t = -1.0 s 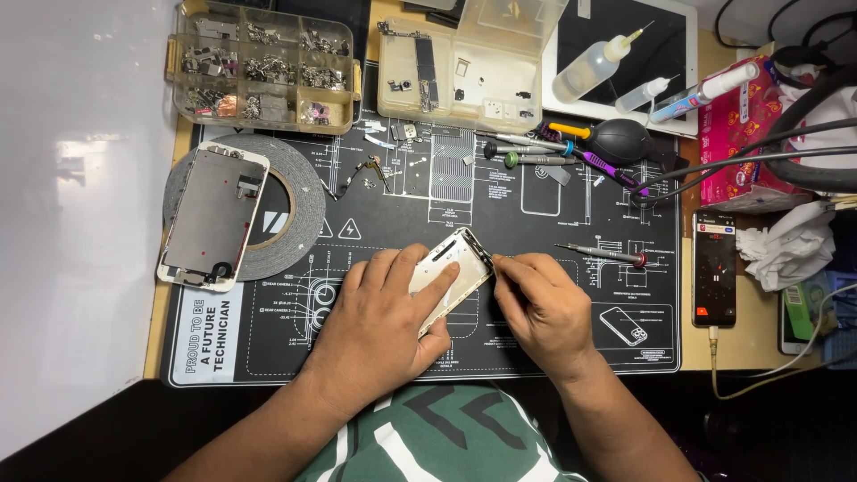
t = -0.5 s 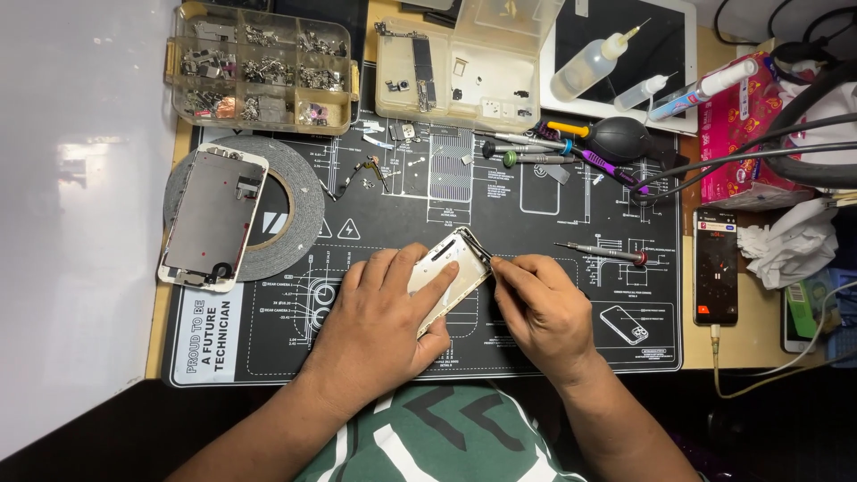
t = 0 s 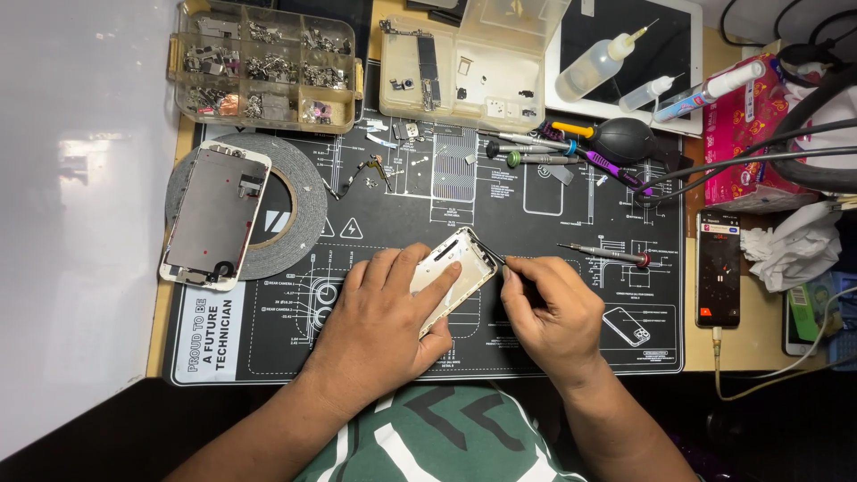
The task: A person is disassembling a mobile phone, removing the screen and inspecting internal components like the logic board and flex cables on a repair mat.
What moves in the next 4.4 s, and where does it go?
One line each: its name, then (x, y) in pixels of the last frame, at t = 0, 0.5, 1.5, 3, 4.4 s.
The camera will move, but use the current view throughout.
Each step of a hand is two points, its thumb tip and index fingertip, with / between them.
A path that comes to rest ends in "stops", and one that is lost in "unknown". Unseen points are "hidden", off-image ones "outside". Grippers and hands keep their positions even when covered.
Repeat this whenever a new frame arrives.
black tweezers: (503, 262) (501, 263) (496, 265) (563, 228) hidden
right hand: (511, 271)/(509, 262) (508, 270)/(505, 263) (504, 276)/(501, 269) (572, 237)/(574, 220) (482, 163)/(480, 157)

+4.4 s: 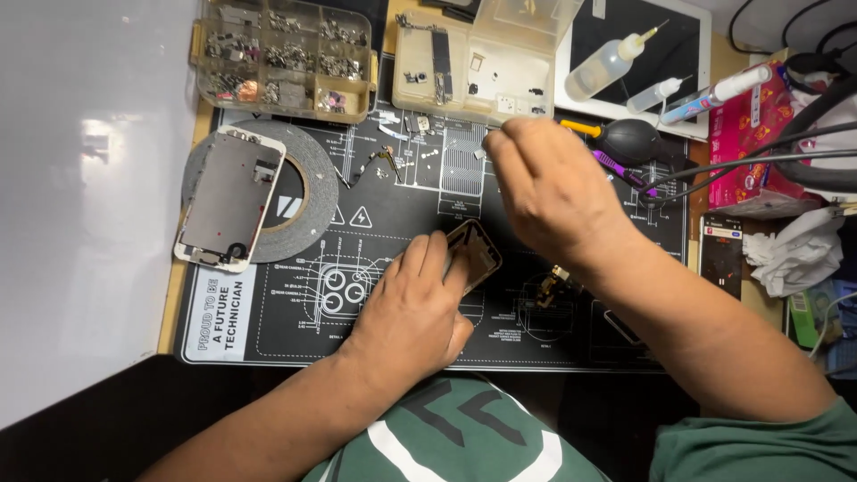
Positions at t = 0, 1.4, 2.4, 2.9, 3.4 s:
white phone back housing: (459, 266) (468, 294) stops
charging port flex cable assembly: (552, 284) (566, 282) (482, 273) (481, 259) (480, 255)
left hand: (450, 311)/(457, 261) (484, 317)/(464, 266) (465, 285)/(459, 254) (466, 266)/(459, 254) (476, 286)/(467, 263)
right hand: (497, 152)/(495, 147) (586, 294)/(592, 276) (502, 327)/(521, 312) (502, 272)/(500, 264) (498, 272)/(499, 258)

